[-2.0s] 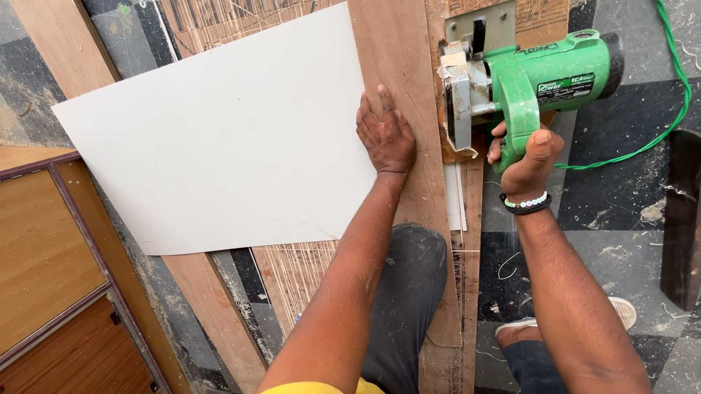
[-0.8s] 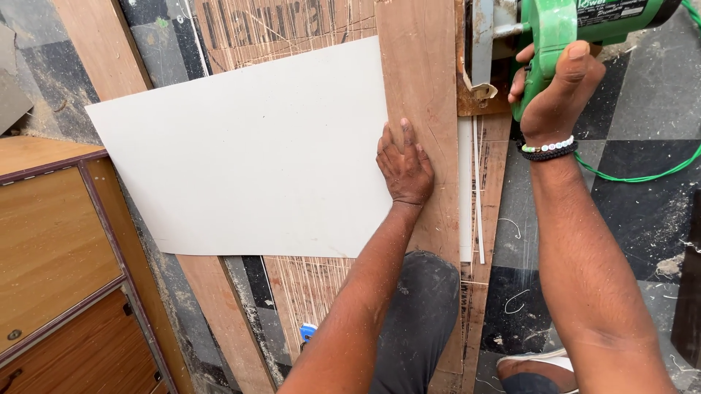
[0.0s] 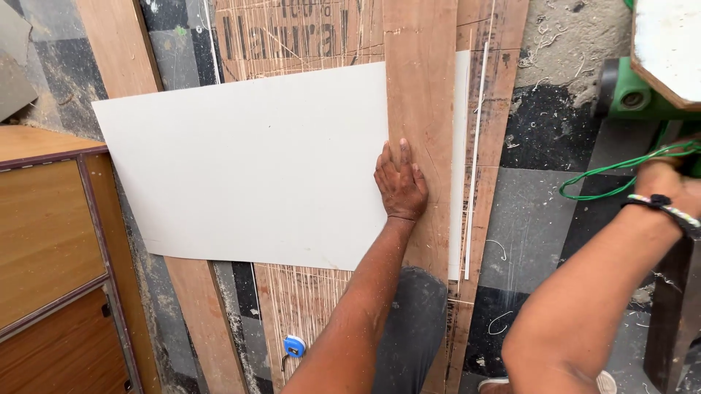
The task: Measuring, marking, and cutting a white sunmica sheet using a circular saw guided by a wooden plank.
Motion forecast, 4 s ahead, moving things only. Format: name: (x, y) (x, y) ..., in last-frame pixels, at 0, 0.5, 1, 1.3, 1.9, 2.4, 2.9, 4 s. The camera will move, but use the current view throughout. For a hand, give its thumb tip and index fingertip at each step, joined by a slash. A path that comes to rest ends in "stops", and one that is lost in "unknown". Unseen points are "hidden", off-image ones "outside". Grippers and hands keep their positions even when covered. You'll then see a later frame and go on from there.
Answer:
green circular saw: (644, 85) (692, 97) (692, 97) (692, 97) (692, 97) (692, 97) (692, 97) hidden
white sunmica sheet: (274, 170) (274, 170) (274, 170) (274, 170) (274, 170) (274, 170) (276, 145) (279, 207)
wooden guide plank with a tapered end: (425, 148) (425, 148) (425, 148) (425, 148) (427, 198) (493, 206) (576, 200) (552, 287)
left hand: (414, 168)/(403, 140) (419, 157)/(405, 129) (422, 153)/(392, 117) (404, 253)/(402, 231) (416, 296)/(405, 256) (406, 301)/(412, 271) (235, 227)/(235, 230) (317, 291)/(328, 275)

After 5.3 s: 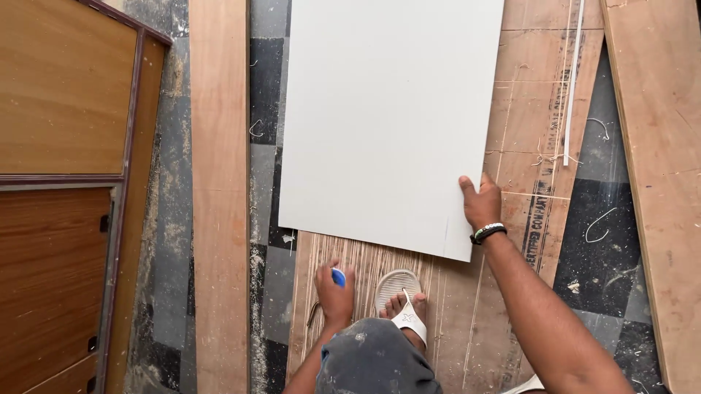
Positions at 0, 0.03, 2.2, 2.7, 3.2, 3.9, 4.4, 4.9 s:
white sunmica sheet: (389, 115) (391, 118) (371, 229) stops
blue tape measure: (338, 277) (340, 286) (400, 251) stops
left hand: (352, 270)/(338, 262) (356, 281)/(340, 267) (413, 253)/(409, 249) stops

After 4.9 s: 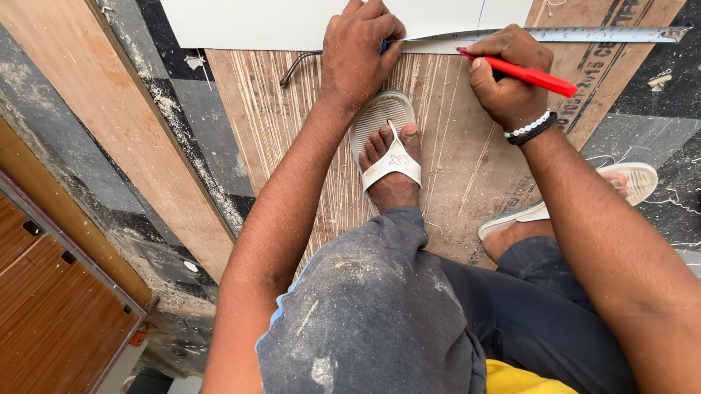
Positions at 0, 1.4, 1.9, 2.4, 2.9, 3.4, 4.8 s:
blue tape measure: (381, 46) (381, 45) outside (189, 43) outside hidden hidden
red pen: (519, 72) (630, 18) outside outside outside hidden hidden
left hand: (403, 42)/(396, 39) (402, 37)/(396, 32) outside outside outside unknown
right hand: (485, 57)/(474, 58) (548, 2)/(532, 21) unknown

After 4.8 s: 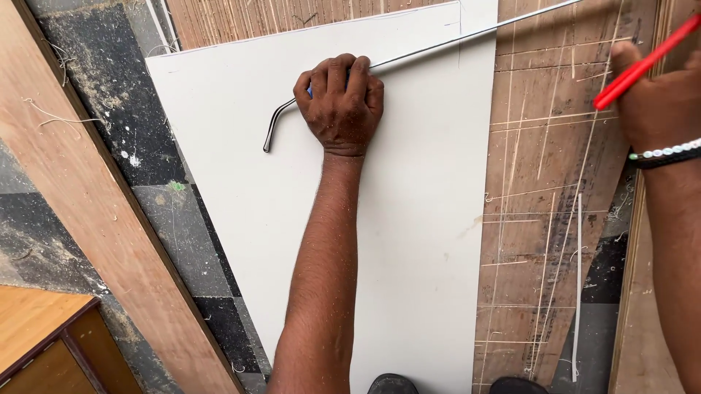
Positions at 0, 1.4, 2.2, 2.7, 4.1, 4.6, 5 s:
white sunmica sheet: (372, 208) (372, 208) (372, 208) (372, 208) (372, 208) (372, 208) (335, 233)
blue tape measure: (313, 92) (330, 56) (321, 49) (322, 53) hidden outside outside
red pen: (646, 62) (643, 64) (530, 67) (530, 65) outside hidden hidden
left hand: (361, 69)/(360, 59) (373, 54)/(375, 43) (376, 56)/(379, 42) (376, 59)/(378, 45) (370, 349)/(356, 338) (353, 384)/(340, 373) (347, 363)/(319, 357)
right hand: (631, 41)/(638, 55) (607, 56)/(588, 24) (473, 41)/(486, 49) (473, 45)/(484, 52) outside unknown

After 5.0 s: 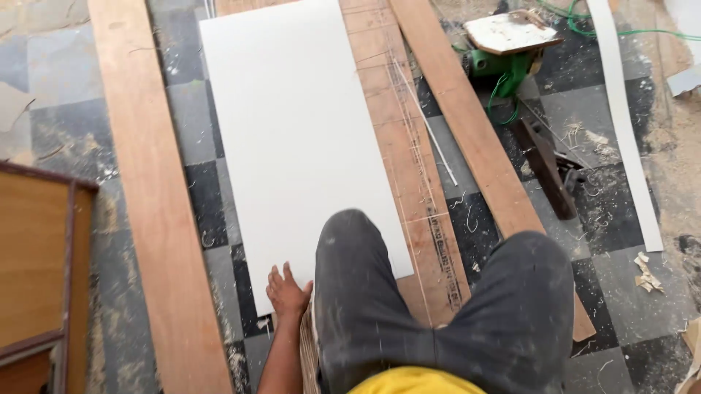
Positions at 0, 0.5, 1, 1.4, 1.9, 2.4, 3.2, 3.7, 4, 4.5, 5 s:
green circular saw: (507, 49) (507, 49) (507, 49) (507, 49) (507, 49) (507, 49) (507, 49) (507, 49) (502, 64) (499, 96) (531, 205)
white sunmica sheet: (296, 137) (300, 186) (306, 223) (314, 201) (271, 124) stops
wooden guide plank with a tapered end: (476, 142) (541, 210) (547, 232) (507, 189) (485, 185) (456, 180) (362, 170) (334, 138) (323, 124) (327, 128) (335, 162)
blue tape measure: (318, 308) (324, 303) (331, 298) stops
left hand: (308, 281)/(281, 265) (359, 279)/(310, 240) (347, 275)/(299, 238) (274, 272)/(253, 277) (395, 229)/(381, 217) (459, 204)/(456, 215) (375, 201)/(375, 212) (361, 142)/(330, 132) (367, 144)/(338, 126) (370, 140)/(342, 123) (377, 141)/(342, 126)

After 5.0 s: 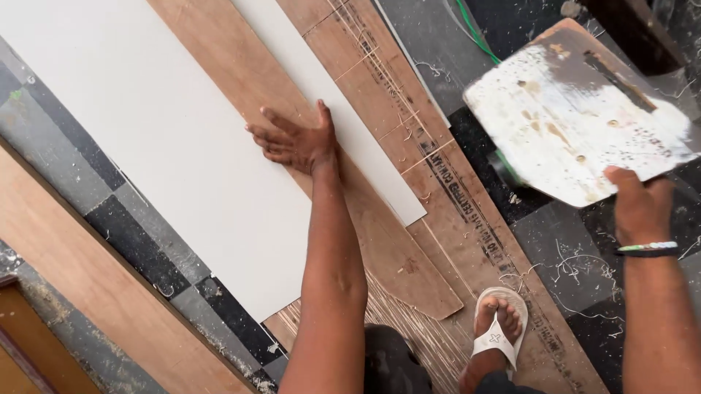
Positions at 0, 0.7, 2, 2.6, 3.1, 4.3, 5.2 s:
green circular saw: (575, 118) (557, 144) stops
wooden guide plank with a tapered end: (290, 126) (324, 182) (342, 201) (314, 163) (313, 160) (338, 187) (333, 188)
left hand: (320, 102)/(259, 111) (323, 126)/(262, 124) (320, 128)/(260, 127) (311, 118)/(245, 122) (312, 113)/(249, 117) (308, 111)/(242, 115) (304, 111)/(240, 118)
right hand: (612, 169)/(622, 147) (398, 323)/(424, 267) (407, 312)/(425, 268) (406, 310)/(424, 262) (405, 309)/(424, 266) (407, 311)/(422, 269) (405, 312)/(423, 264)

